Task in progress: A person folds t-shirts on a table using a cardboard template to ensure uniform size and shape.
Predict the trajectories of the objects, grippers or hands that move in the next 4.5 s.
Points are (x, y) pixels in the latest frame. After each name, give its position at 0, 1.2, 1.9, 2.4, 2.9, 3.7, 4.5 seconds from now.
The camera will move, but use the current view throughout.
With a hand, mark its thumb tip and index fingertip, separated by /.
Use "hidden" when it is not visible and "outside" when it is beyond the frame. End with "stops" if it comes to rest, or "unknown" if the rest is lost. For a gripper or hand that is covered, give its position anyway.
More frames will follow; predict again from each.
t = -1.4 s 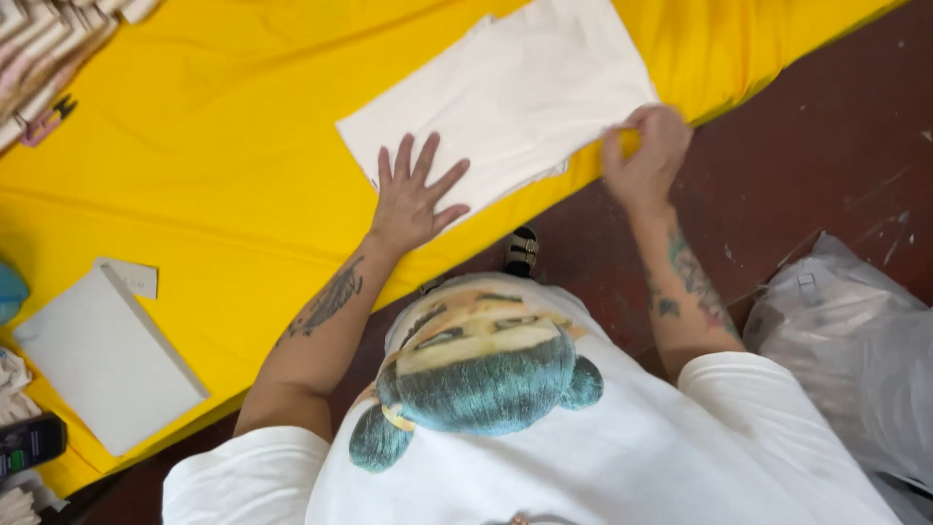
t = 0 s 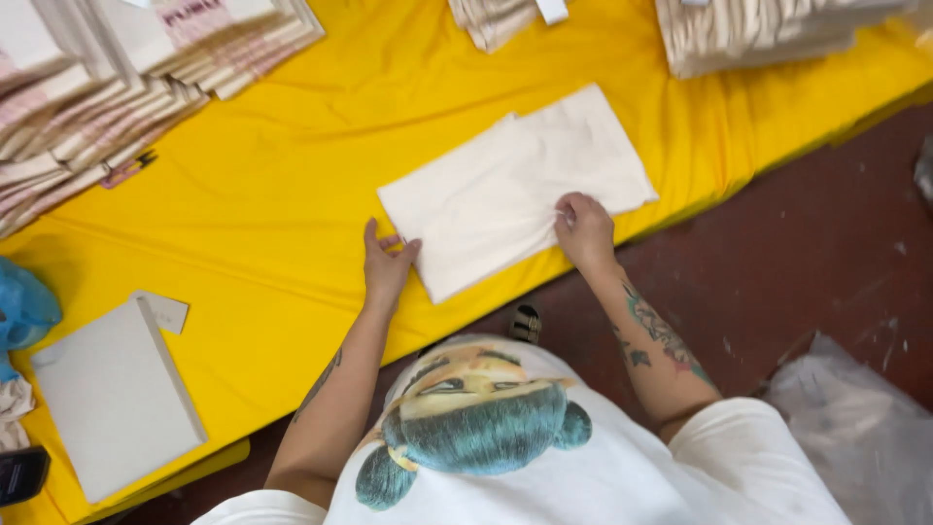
cream FUBU t-shirt: (513, 190) (417, 237) (406, 230) (408, 234) (409, 231) (373, 248) (366, 247)
left hand: (416, 239)/(373, 219) (312, 292)/(296, 273) (377, 237)/(350, 216) (295, 258)/(278, 259) (297, 292)/(292, 275) (386, 198)/(389, 192) (426, 268)/(437, 261)
right hand: (560, 214)/(561, 203) (512, 197)/(536, 194) (504, 193)/(514, 191) (504, 200)/(509, 193) (500, 209)/(500, 176) (421, 215)/(405, 215) (412, 226)/(405, 215)

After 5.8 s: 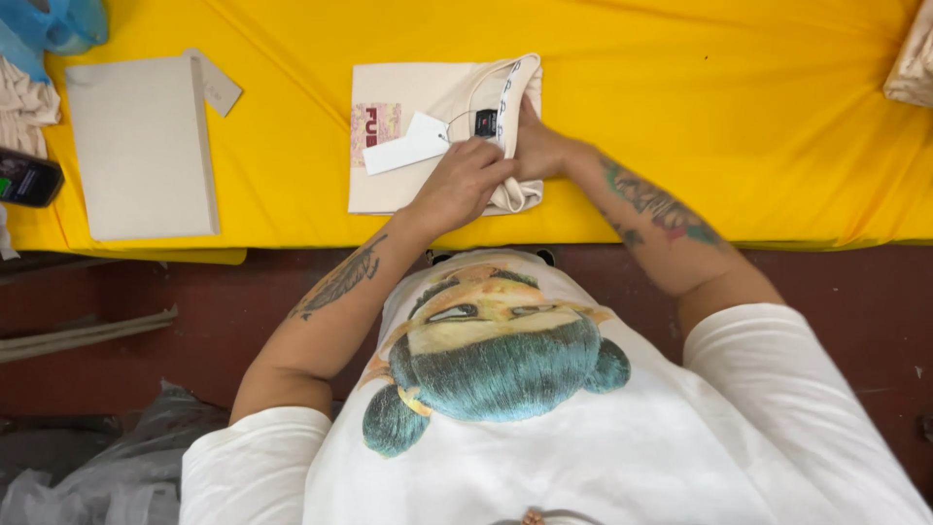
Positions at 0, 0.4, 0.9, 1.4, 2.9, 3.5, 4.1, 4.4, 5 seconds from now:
cream FUBU t-shirt: (445, 136) (446, 132) (465, 139) (511, 147) (513, 144) (516, 142) (513, 152) (522, 135) (513, 144)
left hand: (502, 178)/(512, 177) (511, 179)/(526, 151) (419, 208)/(418, 194) (426, 67)/(432, 54) (445, 56)/(450, 49) (461, 62)/(473, 59) (622, 68)/(620, 45) (617, 10)/(612, 7) (461, 31)/(454, 40)
right hand: (483, 178)/(462, 122) (491, 123)/(496, 84) (560, 114)/(570, 81) (492, 73)/(499, 39) (590, 65)/(592, 56) (424, 185)/(422, 133) (450, 217)/(450, 167) (454, 214)/(455, 173) (443, 238)/(436, 178)

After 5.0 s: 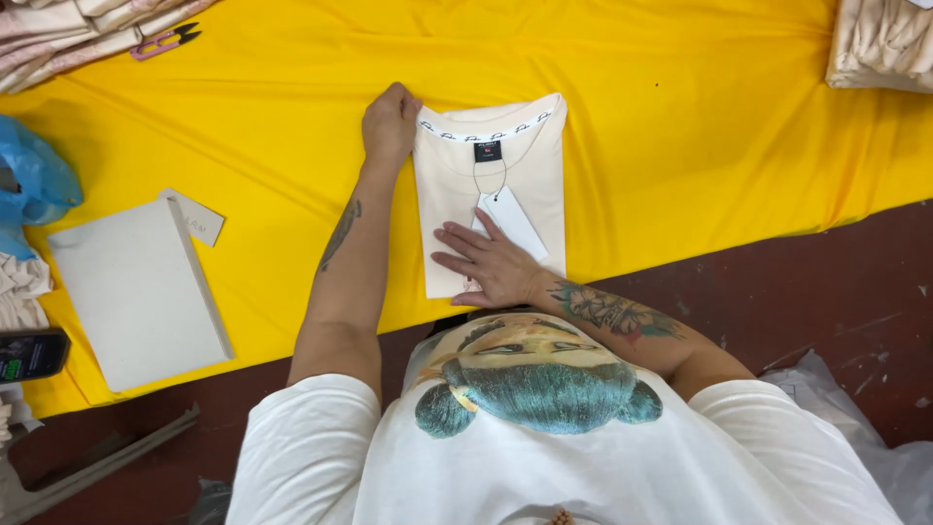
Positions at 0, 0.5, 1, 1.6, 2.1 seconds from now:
cream FUBU t-shirt: (491, 197) (489, 197) (491, 192) (488, 192) (433, 133)
left hand: (415, 100)/(410, 109) (416, 123)/(407, 103) (457, 133)/(462, 133) (430, 186)/(422, 180) (369, 138)/(344, 99)
right hand: (448, 305)/(428, 252) (556, 207)/(576, 183) (557, 206)/(571, 183) (556, 204)/(567, 190) (485, 139)/(508, 102)

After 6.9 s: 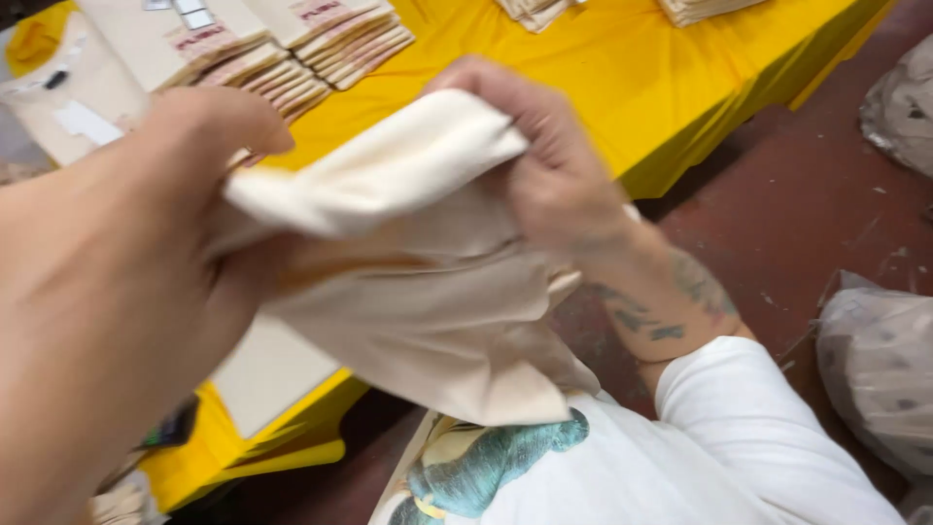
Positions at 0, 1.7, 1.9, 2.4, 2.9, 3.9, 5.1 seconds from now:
cream FUBU t-shirt: (423, 262) (406, 123) (428, 170) (457, 219) (463, 220) (453, 192) (448, 196)
left hand: (302, 226)/(257, 138) (127, 268)/(131, 259) (296, 345)/(301, 314) (365, 426)/(372, 405) (380, 246)/(368, 226) (266, 221)/(239, 206) (287, 347)/(286, 352)

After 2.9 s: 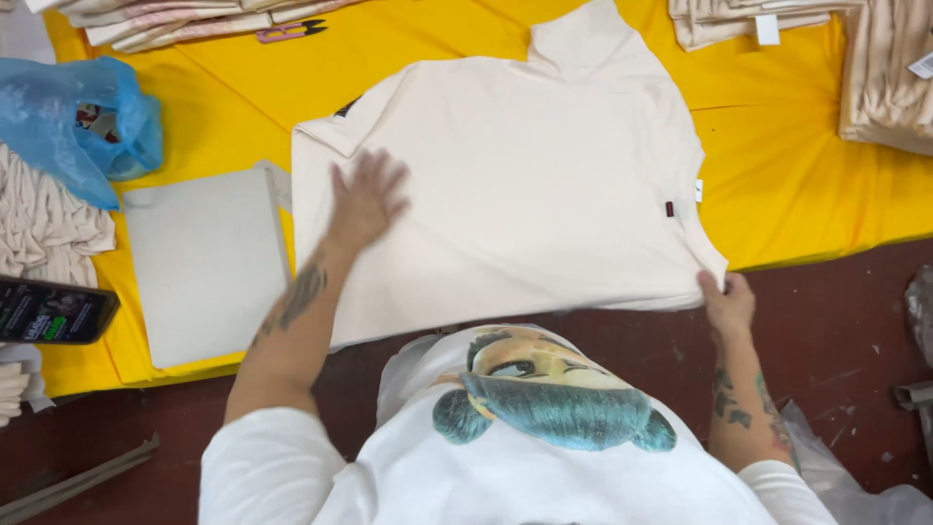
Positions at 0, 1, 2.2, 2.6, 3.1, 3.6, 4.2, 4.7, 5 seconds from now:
cream FUBU t-shirt: (503, 190) (510, 174) (503, 181) (503, 181) (503, 181) (540, 156) (527, 158) stops
grey cardboard sheet: (207, 265) (207, 265) (215, 274) (498, 185) (624, 222) (644, 189) stops
left hand: (403, 202)/(400, 171) (288, 102)/(261, 72) (259, 257)/(256, 262) (470, 235)/(481, 221) (622, 174)/(622, 141) (644, 143)/(655, 128) stops
right hand: (698, 272)/(715, 275) (680, 49)/(697, 18) (635, 234)/(651, 207) (679, 218)/(647, 210) (667, 256)/(666, 243) (729, 254)/(731, 247) (714, 241)/(719, 241) (717, 245)/(722, 243) (705, 258)/(713, 251)

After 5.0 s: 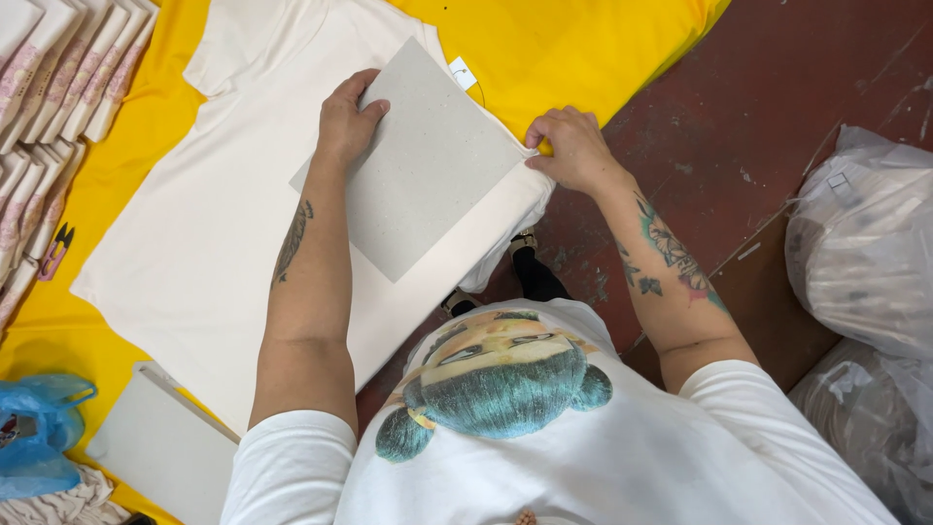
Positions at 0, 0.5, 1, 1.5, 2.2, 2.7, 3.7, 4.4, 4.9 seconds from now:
cream FUBU t-shirt: (300, 201) (300, 201) (297, 201) (295, 201) (304, 234) (300, 230) (298, 215) stops
pink and black thread snips: (55, 251) (55, 251) (55, 251) (55, 251) (55, 251) (76, 228) (485, 161) (502, 156) (498, 158)
left hand: (383, 102)/(381, 73) (382, 102)/(381, 76) (381, 102)/(382, 76) (382, 100)/(381, 75) (198, 196)/(178, 180) (102, 250)/(78, 231) (483, 169)/(488, 140) (500, 166)/(505, 138) (496, 160)/(508, 140)
right hand: (529, 161)/(532, 148) (535, 158)/(524, 128) (537, 151)/(527, 128) (527, 145)/(526, 138) (527, 142)/(535, 131) (523, 155)/(533, 127) (532, 139)/(534, 99) (530, 146)/(531, 106) (532, 147)/(531, 109)

